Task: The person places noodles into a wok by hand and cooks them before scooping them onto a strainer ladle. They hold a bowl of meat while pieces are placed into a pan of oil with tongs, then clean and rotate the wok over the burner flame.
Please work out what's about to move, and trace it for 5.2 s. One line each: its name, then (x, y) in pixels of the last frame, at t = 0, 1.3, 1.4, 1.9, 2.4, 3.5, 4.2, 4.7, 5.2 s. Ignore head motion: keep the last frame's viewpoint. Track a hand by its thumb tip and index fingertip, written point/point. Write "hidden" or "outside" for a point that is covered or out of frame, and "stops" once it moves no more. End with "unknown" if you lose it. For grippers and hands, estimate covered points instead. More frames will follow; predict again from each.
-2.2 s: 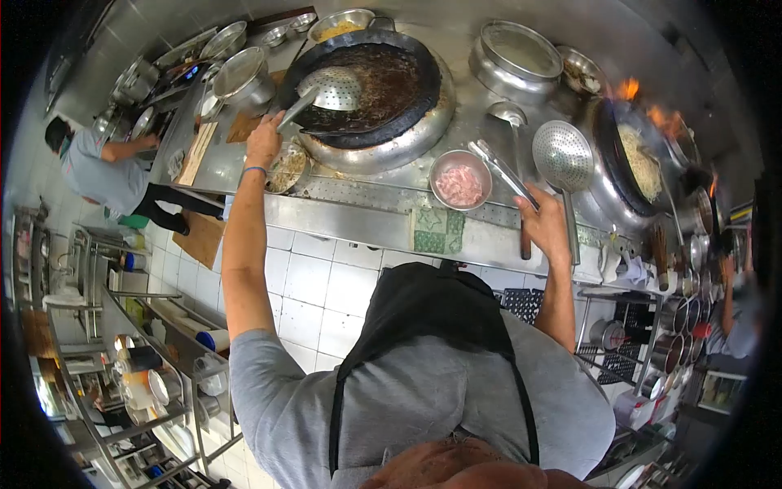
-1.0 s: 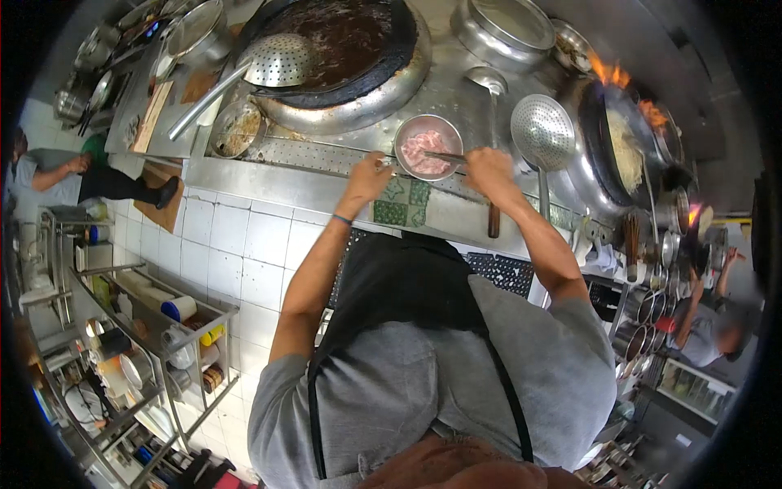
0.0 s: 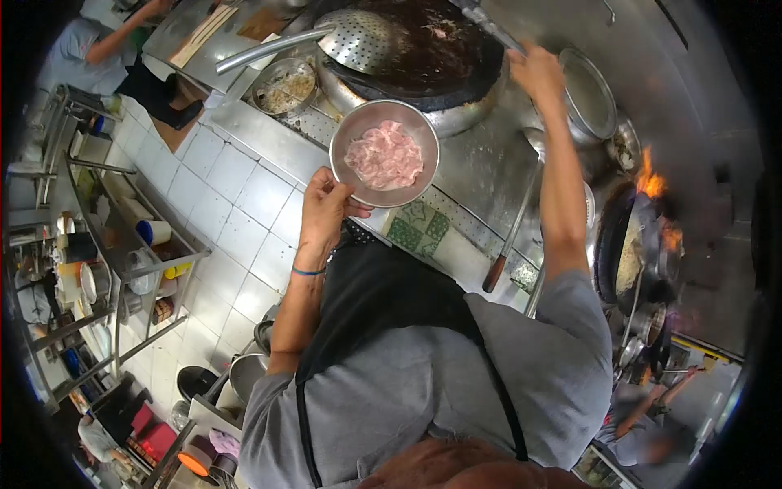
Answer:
metal tongs: (491, 27) (475, 38) (502, 59) (559, 219) (571, 252) (563, 278) (562, 277) (564, 275) (555, 259)
small steel bowl: (385, 153) (325, 149) (327, 163) (368, 204) stops
raw pink meat pieces: (384, 156) (325, 154) (328, 171) (372, 210) stops
left hand: (350, 182)/(347, 182) (301, 176)/(295, 177) (304, 189)/(299, 191) (344, 227)/(344, 223) (352, 230)/(358, 230) (416, 228)/(418, 226) (417, 230)/(419, 228) (418, 229)/(420, 227) (339, 229)/(342, 227)
right hand: (515, 51)/(524, 44) (489, 56)/(504, 50) (504, 74)/(521, 66) (557, 237)/(561, 228) (570, 277)/(574, 269) (561, 300)/(564, 293) (560, 301)/(563, 294) (562, 298)/(564, 291) (552, 284)/(555, 276)

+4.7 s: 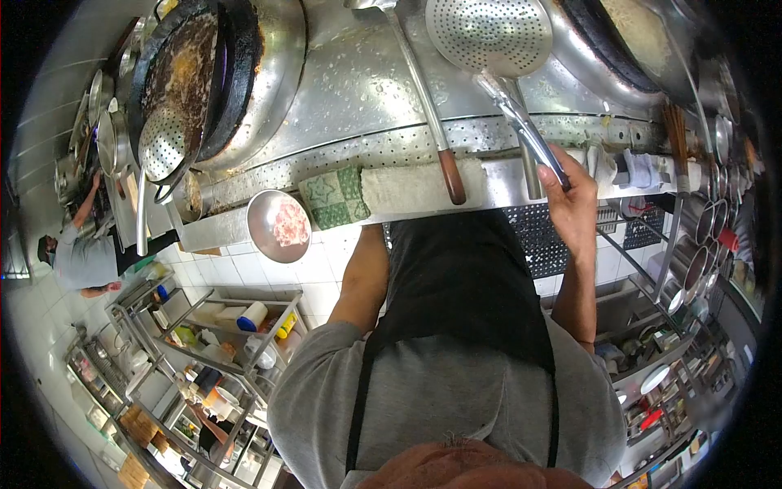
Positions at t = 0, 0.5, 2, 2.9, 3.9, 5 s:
metal tongs: (523, 126) (477, 123) (171, 237) (153, 242) (141, 101) (191, 255)
small steel bowl: (279, 226) (279, 226) (210, 216) (205, 225) (210, 224) (192, 233)
raw pink meat pieces: (290, 224) (290, 224) (222, 212) (218, 221) (224, 221) (201, 230)
left hand: (376, 173)/(379, 167) (323, 228)/(325, 223) (212, 253)/(214, 251) (212, 262)/(215, 265) (219, 259)/(220, 263) (204, 269)/(209, 276)
right hand: (541, 166)/(546, 147) (498, 166)/(505, 142) (173, 244)/(163, 224) (167, 244)/(150, 231) (153, 88)/(153, 71) (197, 250)/(183, 233)

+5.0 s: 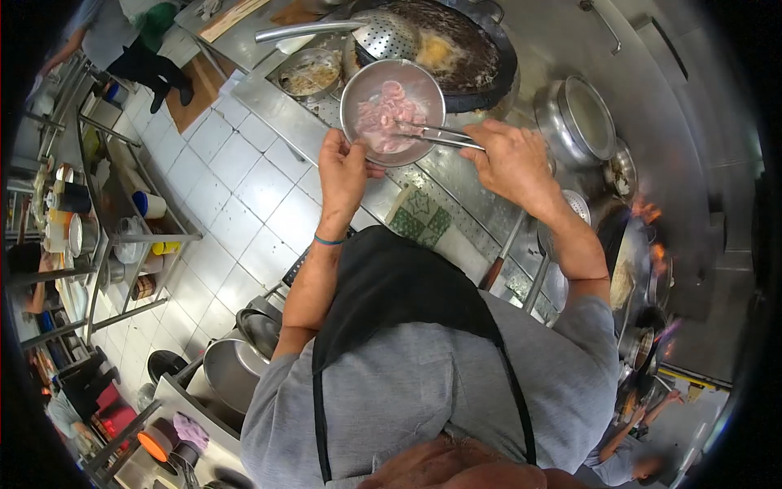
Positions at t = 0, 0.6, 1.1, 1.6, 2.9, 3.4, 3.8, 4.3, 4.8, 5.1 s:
metal tongs: (437, 134) (531, 47) (489, 72) (496, 66) (472, 26) (474, 73) (503, 47) (465, 102) (509, 49) (452, 115)
small steel bowl: (392, 112) (385, 121) (380, 113) (387, 116) (359, 115) (380, 112) (370, 119) (389, 113) (377, 122) (385, 110)
raw pink meat pieces: (390, 120) (387, 130) (379, 123) (387, 130) (363, 128) (380, 129) (373, 137) (390, 128) (382, 137) (388, 126)
left hand: (362, 137)/(354, 146) (361, 143)/(356, 143) (354, 141)/(347, 144) (361, 142)/(353, 146) (337, 143)/(330, 149) (353, 140)/(345, 144) (347, 145)/(338, 151) (361, 139)/(351, 147) (354, 145)/(346, 150) (360, 136)/(353, 139)
right hand: (472, 150)/(475, 131) (551, 72)/(560, 64) (513, 91)/(520, 74) (527, 88)/(530, 76) (504, 44)/(510, 37) (501, 86)/(503, 73) (524, 67)/(533, 60) (493, 115)/(495, 98) (530, 69)/(538, 62) (487, 125)/(488, 108)

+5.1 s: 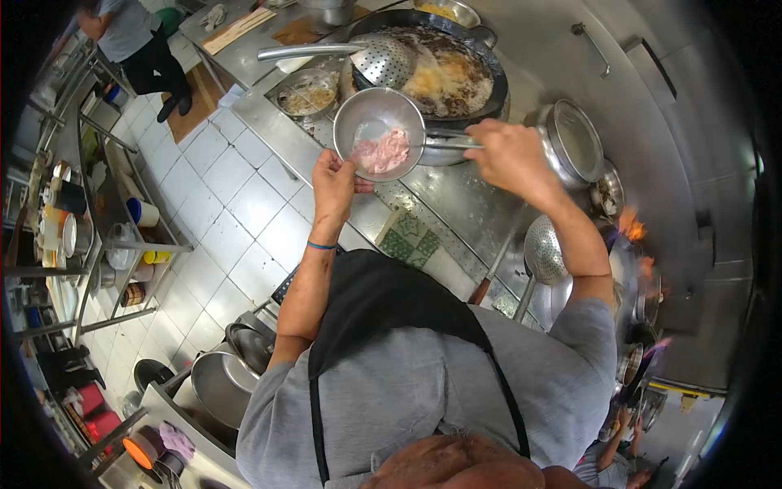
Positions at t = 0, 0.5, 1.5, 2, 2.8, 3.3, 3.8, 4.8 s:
metal tongs: (442, 142) (493, 80) (480, 73) (467, 43) (434, 137) (498, 70) (415, 152) (511, 76)
small steel bowl: (379, 134) (373, 145) (371, 142) (360, 145) (395, 125) (367, 137) (379, 125) (377, 137)
raw pink meat pieces: (381, 150) (373, 162) (369, 161) (357, 164) (391, 146) (371, 160) (379, 146) hidden
left hand: (354, 159)/(348, 162) (351, 166)/(344, 168) (350, 163)/(342, 166) (339, 168)/(331, 171) (366, 152)/(359, 155) (347, 162)/(338, 167) (356, 152)/(346, 160) (353, 163)/(341, 170)
right hand: (475, 152)/(477, 136) (515, 96)/(521, 89) (511, 90)/(513, 78) (479, 44)/(491, 42) (466, 149)/(468, 134) (513, 79)/(522, 75) (454, 162)/(457, 150) (518, 94)/(526, 95)

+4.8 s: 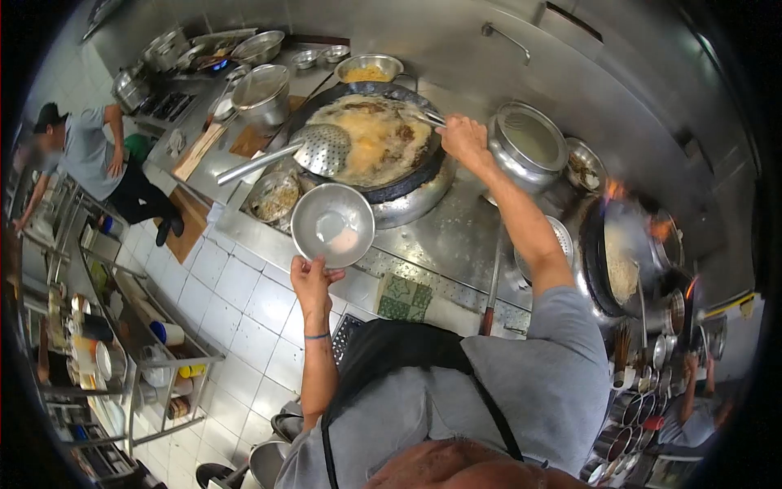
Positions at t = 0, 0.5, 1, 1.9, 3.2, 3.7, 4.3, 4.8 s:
metal tongs: (429, 117) (544, 148) (511, 159) (429, 281) (410, 300) stops
small steel bowl: (332, 226) (308, 276) (291, 343) outside hidden hidden hidden hidden
left hand: (320, 255)/(312, 265) (300, 303)/(292, 308) (289, 374)/(289, 375) outside (390, 416)/(388, 413) (519, 385)/(519, 382) (537, 359)/(537, 356) (512, 340)/(510, 339)
right hand: (443, 131)/(451, 128) (544, 160)/(549, 160) (522, 165)/(524, 160) (429, 300)/(442, 278) (586, 333)/(586, 328) (649, 349)/(655, 336) (654, 350)/(658, 335) (647, 310)/(650, 298)

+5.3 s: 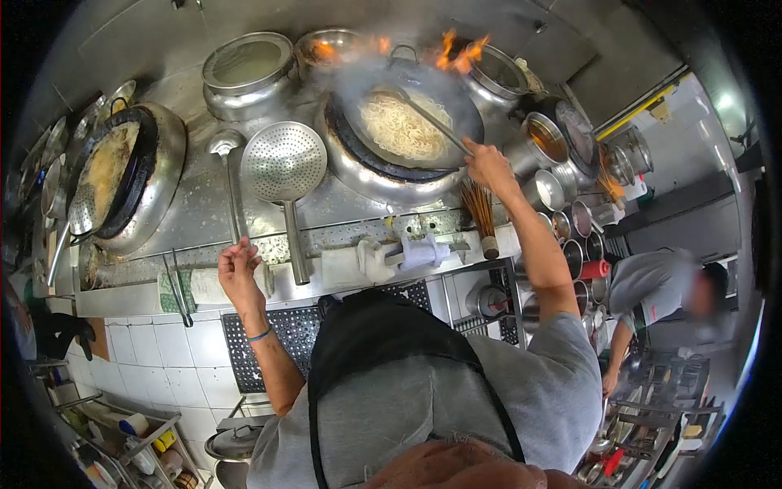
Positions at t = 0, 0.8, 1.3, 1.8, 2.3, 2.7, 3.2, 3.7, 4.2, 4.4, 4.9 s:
long steel ladle: (393, 94) (429, 150) (415, 92) (439, 110) (429, 97) (416, 107) (414, 118) (435, 103) (392, 93) (413, 130) (442, 145)
left hand: (239, 249)/(239, 246) (232, 238)/(231, 235) (237, 267)/(238, 266) (286, 261)/(285, 261) (299, 264)/(287, 256) (308, 248)/(303, 238) (305, 255)/(296, 244) (294, 262)/(275, 254) (418, 204)/(422, 194) (456, 204)/(462, 196) (459, 174)/(447, 176)
right hand: (471, 159)/(467, 141) (530, 226)/(524, 201) (472, 170)/(471, 148) (500, 187)/(497, 169) (502, 175)/(497, 159) (498, 181)/(494, 166) (498, 183)/(493, 168) (468, 167)/(466, 154) (464, 156)/(456, 138) (511, 187)/(500, 166) (520, 215)/(515, 193)

